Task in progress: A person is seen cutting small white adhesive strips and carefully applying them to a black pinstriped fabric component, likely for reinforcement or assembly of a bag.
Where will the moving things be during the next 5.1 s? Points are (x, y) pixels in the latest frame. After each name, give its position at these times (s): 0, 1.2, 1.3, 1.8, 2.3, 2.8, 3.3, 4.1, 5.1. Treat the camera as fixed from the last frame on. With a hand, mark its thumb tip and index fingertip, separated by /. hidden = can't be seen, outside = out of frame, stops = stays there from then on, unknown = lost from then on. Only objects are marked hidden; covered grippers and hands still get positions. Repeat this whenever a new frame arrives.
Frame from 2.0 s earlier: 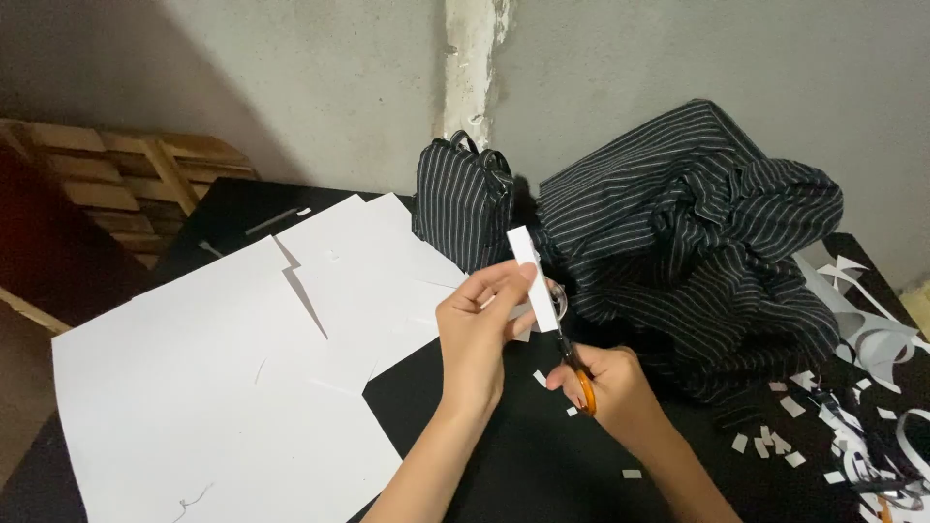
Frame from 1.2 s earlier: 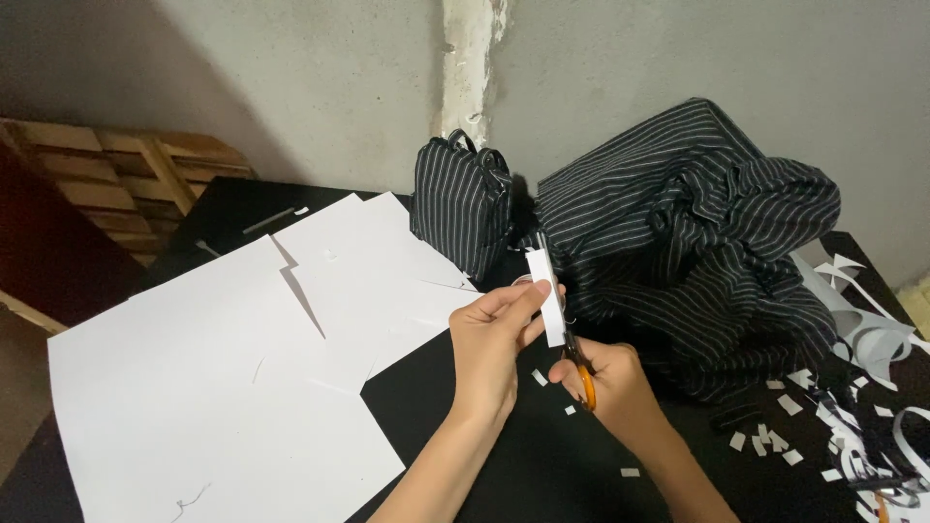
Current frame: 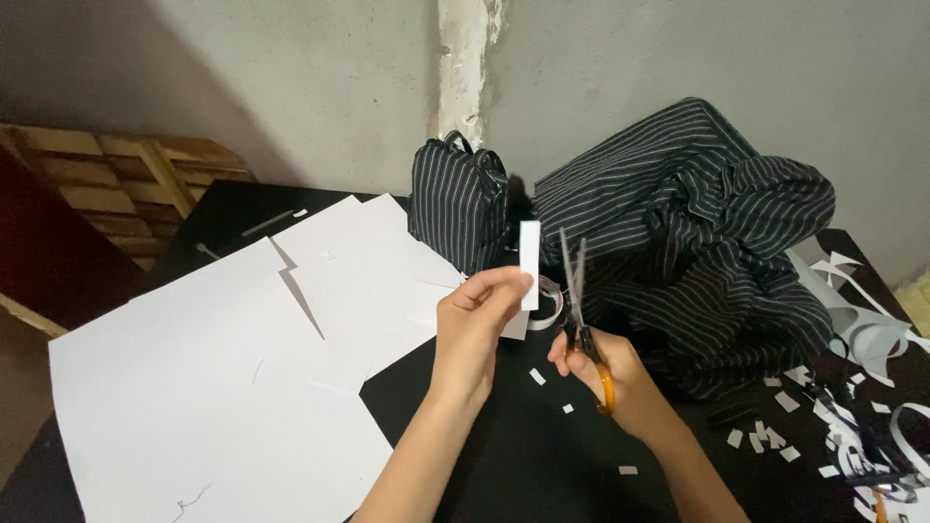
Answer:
orange-handled scissors: (580, 327) (561, 350) (559, 350) (559, 353) (570, 346) (573, 346) (584, 337) (581, 327) (560, 345)
long white paper strip: (529, 266) (510, 259) (509, 259) (506, 258) (546, 284) (548, 286) (565, 298) (527, 274) (537, 285)
left hand: (525, 283)/(527, 273) (507, 271)/(510, 269) (505, 270)/(510, 269) (504, 268)/(509, 267) (542, 291)/(544, 290) (546, 292)/(551, 292) (563, 303)/(565, 302) (532, 282)/(517, 250) (537, 285)/(539, 284)
right hand: (567, 350)/(554, 365) (545, 385)/(565, 401) (551, 383)/(564, 401) (550, 379)/(559, 406) (556, 378)/(566, 393) (551, 364)/(580, 394) (568, 360)/(586, 393) (573, 358)/(566, 380) (544, 367)/(572, 396)

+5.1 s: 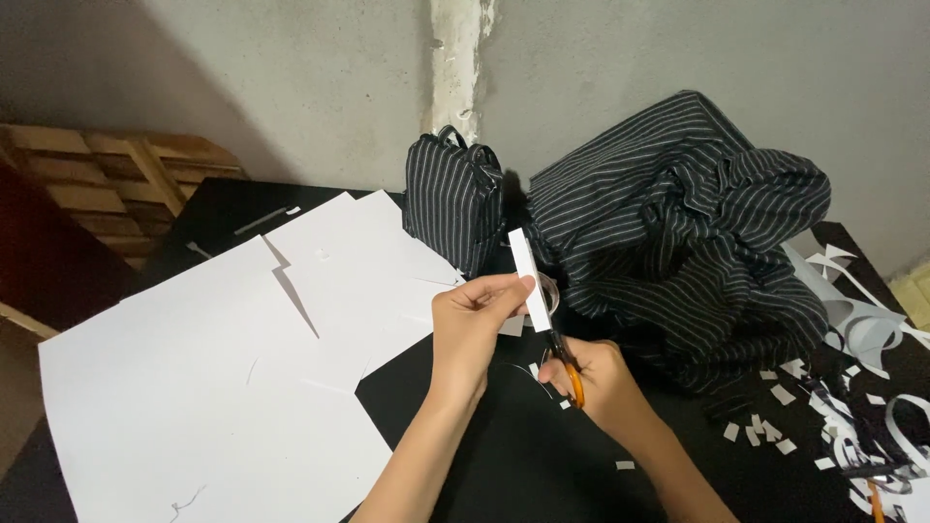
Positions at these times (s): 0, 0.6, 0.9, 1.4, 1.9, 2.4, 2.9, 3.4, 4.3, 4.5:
orange-handled scissors: (555, 340) (570, 335) (603, 331) (612, 445) (608, 463) (608, 463) (608, 463) (608, 463) (634, 455) (683, 440)
long white paper strip: (530, 280) (554, 297) (530, 291) (485, 457) outside outside (534, 510) outside (490, 507) (490, 507)
roll of white tape: (536, 296) (536, 296) (536, 296) (536, 296) (536, 296) (536, 296) (536, 296) (536, 296) (531, 284) (546, 261)
left hand: (531, 281)/(533, 279) (554, 298)/(556, 294) (535, 303)/(533, 293) (488, 469)/(479, 453) outside outside outside outside (542, 305)/(543, 296) (543, 257)/(546, 261)
right hand: (539, 363)/(567, 391) (565, 359)/(567, 386) (584, 356)/(592, 381) (623, 484)/(641, 473) outside outside (555, 507)/(545, 497) outside (660, 495)/(660, 482) (685, 482)/(691, 448)

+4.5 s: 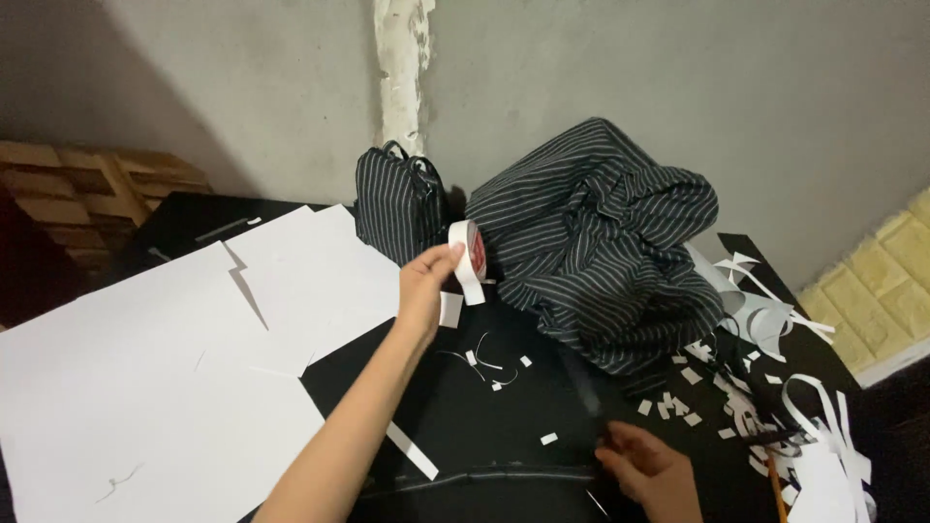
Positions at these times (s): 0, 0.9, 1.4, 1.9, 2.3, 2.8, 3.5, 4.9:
orange-handled scissors: (599, 418) (611, 369) (604, 392) (528, 450) (522, 433) (461, 412) (439, 452) (455, 425)
roll of white tape: (468, 254) (546, 363) (542, 398) (540, 395) (531, 373) (531, 342) stops
small white piece of adhesive tape: hidden hidden hidden hidden (496, 375) (409, 350) (395, 400) (400, 413)
left hand: (461, 247)/(466, 252) (496, 391)/(498, 392) (508, 382)/(511, 386) (501, 384)/(497, 393) (489, 374)/(488, 380) (402, 358)/(402, 364) (384, 403)/(388, 411) (397, 416)/(405, 416)
right hand: (599, 455)/(606, 425) (569, 378)/(572, 383) (609, 405)/(579, 445) (555, 469)/outside (516, 453)/(533, 510) (489, 391)/(467, 468) (446, 486)/(434, 508) (437, 456)/(446, 476)

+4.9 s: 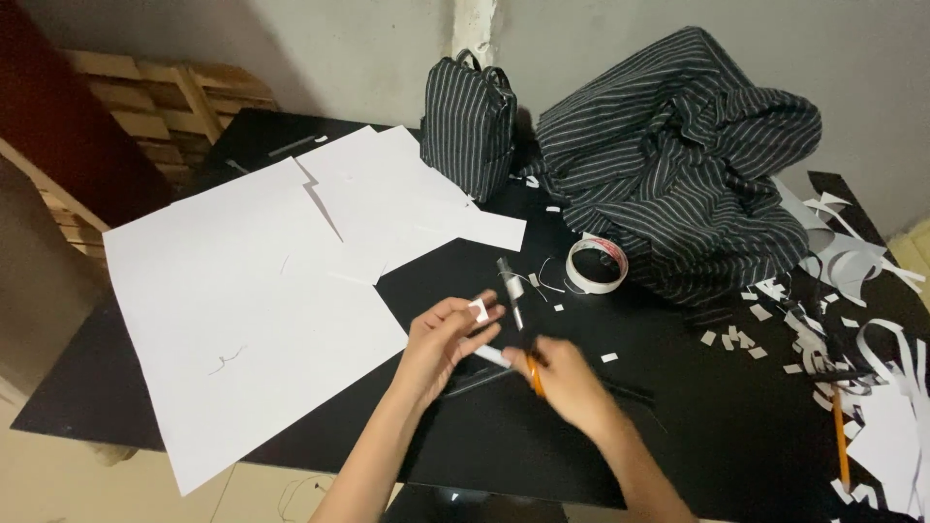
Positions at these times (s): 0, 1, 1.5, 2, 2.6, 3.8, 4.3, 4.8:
orange-handled scissors: (522, 331) (484, 279) stops
long white paper strip: (496, 357) (457, 336) (462, 339) (477, 344) (450, 333) (435, 398) (430, 439) (503, 251)
small white piece of adhesive tape: (478, 309) (453, 353) hidden hidden (482, 298) (520, 290) (535, 285) (550, 276)
left hand: (475, 312)/(483, 313) (441, 402)/(453, 363) (466, 363)/(452, 346) (455, 361)/(452, 357) (451, 304)/(456, 304) (446, 478)/(429, 406) (417, 450)/(421, 438) (485, 256)/(504, 267)
right hand: (505, 354)/(512, 373) (472, 329)/(459, 330) (494, 320)/(486, 312) (494, 324)/(489, 310) (488, 301)/(486, 287) (523, 296)/(519, 275) (534, 284)/(533, 278) (548, 283)/(555, 257)

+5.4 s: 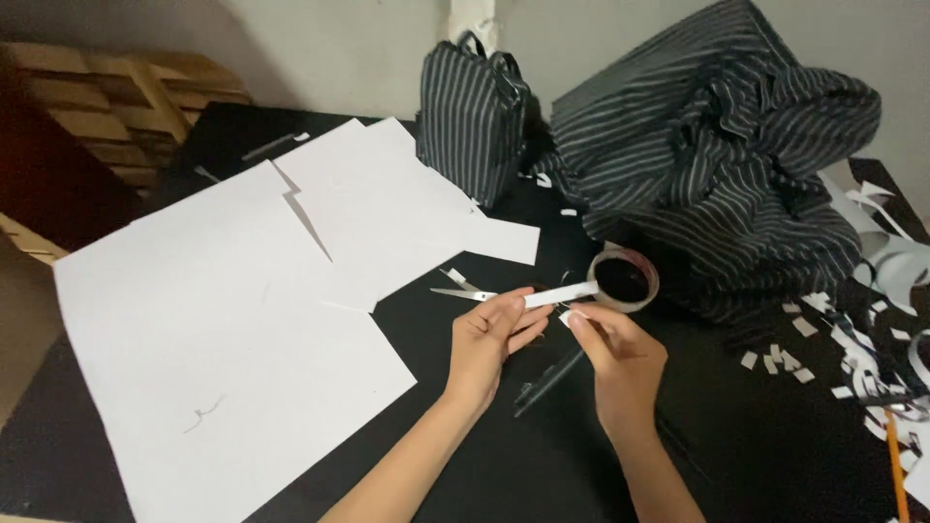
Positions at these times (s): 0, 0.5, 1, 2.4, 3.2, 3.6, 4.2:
long white paper strip: (558, 295) (580, 300) (577, 303) (567, 295) (547, 306) stops
left hand: (520, 299)/(536, 292) (543, 321)/(560, 298) (541, 323)/(562, 298) (548, 327)/(557, 317) (548, 329)/(556, 324) stops
right hand: (570, 320)/(572, 306) (562, 324)/(563, 313) (554, 322)/(559, 306) (559, 320)/(558, 321) (556, 328)/(553, 325) stops

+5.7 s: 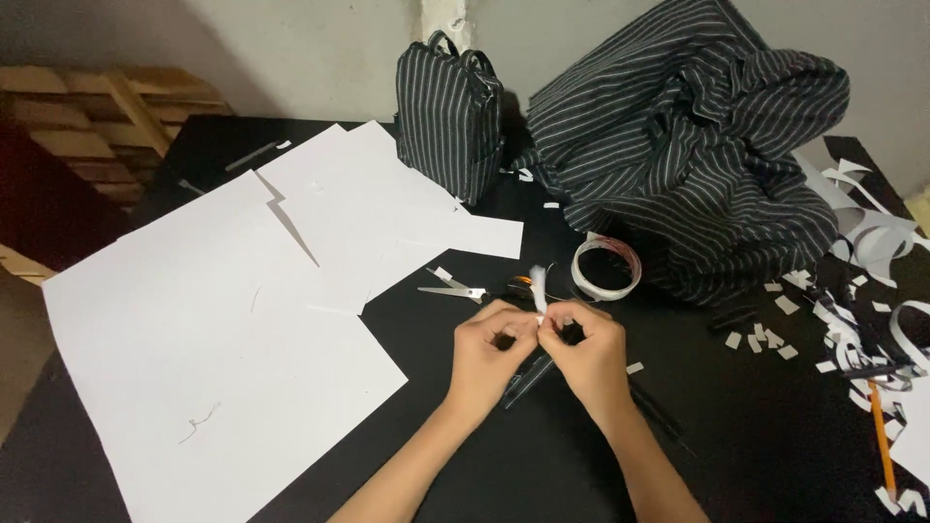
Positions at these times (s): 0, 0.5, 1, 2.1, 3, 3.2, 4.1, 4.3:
long white paper strip: (539, 295) (529, 292) (525, 294) (540, 300) (583, 334) (591, 309) (730, 364) (741, 319)
narrow black pinstriped fabric strap: (573, 337) (573, 337) (573, 337) (573, 337) (573, 337) (571, 343) (514, 384) (600, 392)
small white piece of adhesive tape: (541, 317) (531, 310) (528, 311) (652, 282) hidden hidden (693, 361) (693, 361)
left hand: (536, 327)/(543, 318) (527, 317)/(534, 311) (525, 318)/(529, 313) (507, 321)/(515, 310) (529, 394)/(503, 365) (505, 381)/(497, 384) (616, 389)/(607, 370) (665, 318)/(657, 303)
right hand: (543, 322)/(543, 321) (538, 315)/(535, 317) (536, 316)/(533, 318) (667, 295)/(666, 290) (584, 340)/(582, 341) (602, 319)/(596, 309) (735, 371)/(730, 361) (745, 317)/(733, 324)

